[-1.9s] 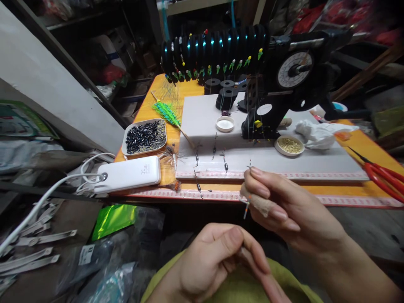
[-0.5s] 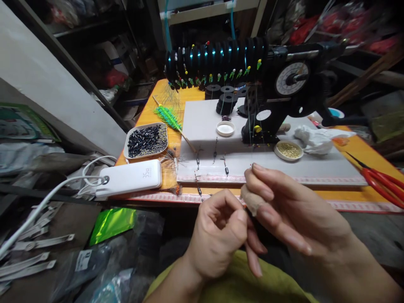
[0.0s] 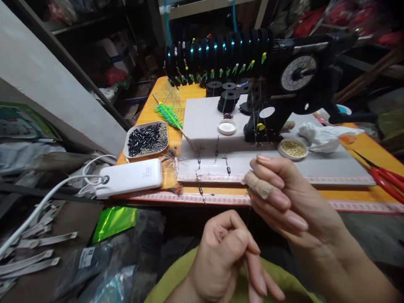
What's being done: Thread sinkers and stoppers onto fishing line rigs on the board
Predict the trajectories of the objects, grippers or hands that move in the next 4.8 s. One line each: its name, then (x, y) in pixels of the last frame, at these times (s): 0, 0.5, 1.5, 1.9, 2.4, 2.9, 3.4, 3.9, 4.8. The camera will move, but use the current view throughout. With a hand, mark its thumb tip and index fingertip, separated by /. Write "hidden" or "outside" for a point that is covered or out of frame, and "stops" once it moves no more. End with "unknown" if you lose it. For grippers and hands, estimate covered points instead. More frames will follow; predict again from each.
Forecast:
fishing rig with dark sinker and orange bead: (245, 224) (242, 238) (238, 234) (232, 248) (239, 240) (242, 241) (236, 263) (235, 272) hidden
left hand: (241, 226)/(252, 248) (229, 229)/(248, 254) (229, 238)/(235, 254) (220, 241)/(237, 250) (235, 255)/(229, 252) (245, 262)/(235, 247) (238, 288)/outside (235, 288)/outside (250, 199)/(249, 220)
right hand: (255, 160)/(284, 186) (256, 160)/(279, 187) (257, 175)/(237, 184) (237, 230)/(234, 234) (237, 228)/(234, 234) (240, 241)/(239, 249) (238, 235)/(235, 241) (239, 251)/(234, 255) (251, 229)/(249, 228)

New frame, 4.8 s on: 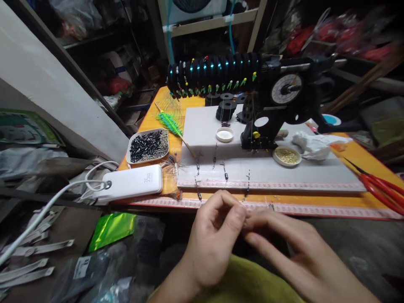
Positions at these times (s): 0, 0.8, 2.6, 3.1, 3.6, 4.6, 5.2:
fishing rig with dark sinker and stoppers: (226, 176) (226, 176) (226, 176) (224, 166) (230, 198) (234, 245) (239, 255)
left hand: (245, 203)/(245, 223) (239, 221)/(249, 241) unknown
right hand: (247, 232)/(246, 232) (250, 162)/(274, 194) (250, 211)/(245, 222) (262, 201)/(255, 191) unknown

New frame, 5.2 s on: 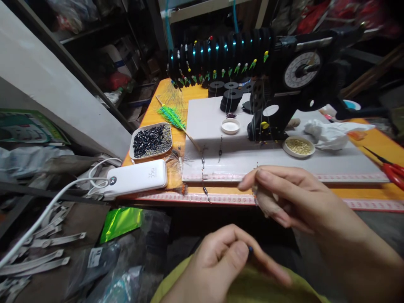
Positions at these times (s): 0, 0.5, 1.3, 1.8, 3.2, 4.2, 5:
fishing rig with dark sinker and stoppers: (250, 250) hidden hidden (242, 237) (232, 235) (233, 249) (235, 254)
left hand: (246, 233)/(263, 252) (240, 180)/(256, 186) (251, 190)/(258, 220) (236, 217)/(253, 250) (220, 234)/(243, 268) (223, 252)/(228, 257) (226, 255)/(229, 256)
right hand: (255, 171)/(245, 192) (252, 181)/(243, 198) (252, 136)/(283, 168) (251, 137)/(280, 163) (252, 143)/(261, 167) (235, 235)/(231, 241) (240, 224)/(233, 230)

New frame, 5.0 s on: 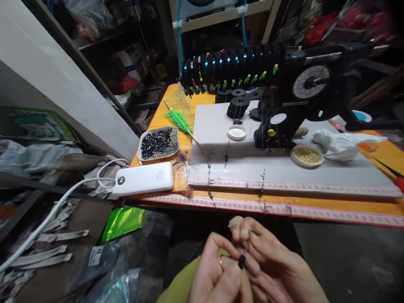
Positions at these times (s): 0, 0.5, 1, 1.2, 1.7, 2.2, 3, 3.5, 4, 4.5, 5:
fishing rig with dark sinker and stoppers: (242, 261) (255, 242) hidden hidden hidden hidden hidden hidden hidden hidden hidden
fishing rig with black sinker and stopper beads: (261, 192) (261, 192) (262, 192) hidden hidden hidden hidden (254, 186) (254, 186) (254, 186) hidden
left hand: (233, 261)/(235, 263) (229, 226)/(234, 228) (252, 181)/(256, 197) (253, 181)/(256, 200) (250, 209)/(251, 227) (247, 223)/(250, 238) (242, 218)/(242, 224) (246, 223)/(242, 217) (230, 98)/(234, 103) (231, 43)/(219, 54) outside
right hand: (247, 231)/(240, 236) (248, 240)/(248, 252) (285, 177)/(258, 164) (261, 152)/(273, 184) (260, 150)/(282, 176) (259, 150)/(281, 176) (238, 218)/(236, 222) (292, 130)/(272, 127) (253, 46)/(245, 59) outside/(253, 42) (245, 25)/(247, 56)

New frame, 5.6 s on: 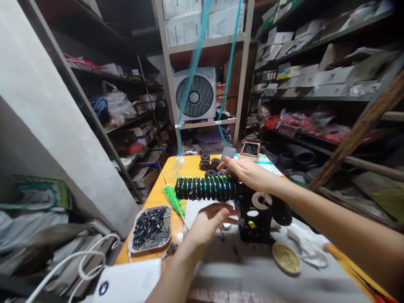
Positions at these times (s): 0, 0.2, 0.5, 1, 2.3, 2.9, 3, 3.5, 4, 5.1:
roller of black line spools: (206, 188) (206, 187) (205, 188) (205, 188) (214, 186) (211, 187) (211, 186) (216, 186) (209, 189) (215, 188)
left hand: (232, 208)/(234, 209) (240, 211)/(243, 213) (241, 222)/(256, 241) (242, 241)/(257, 257) (208, 168)/(209, 169) (214, 168)/(210, 167) (215, 165)/(210, 165) (214, 171)/(211, 180) (219, 174)/(212, 176) (203, 193)/(217, 180)
right hand: (218, 162)/(218, 172) (220, 162)/(218, 173) (232, 184)/(223, 180) (231, 180)/(223, 177) (237, 206)/(237, 208) (241, 181)/(233, 175) (232, 178)/(226, 174) (221, 175)/(231, 179) (228, 168)/(226, 169) (257, 209)/(250, 206)

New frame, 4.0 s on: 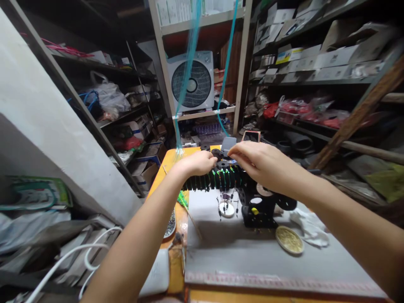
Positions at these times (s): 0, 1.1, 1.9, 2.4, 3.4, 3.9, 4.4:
left hand: (222, 163)/(215, 166) (207, 183)/(220, 169) (211, 195)/(220, 167) (210, 188)/(218, 168) stops
right hand: (232, 156)/(230, 158) (264, 196)/(257, 193) (259, 231)/(257, 234) (246, 180)/(245, 178) (225, 169)/(230, 167) (228, 173)/(222, 178) (239, 192)/(216, 184)

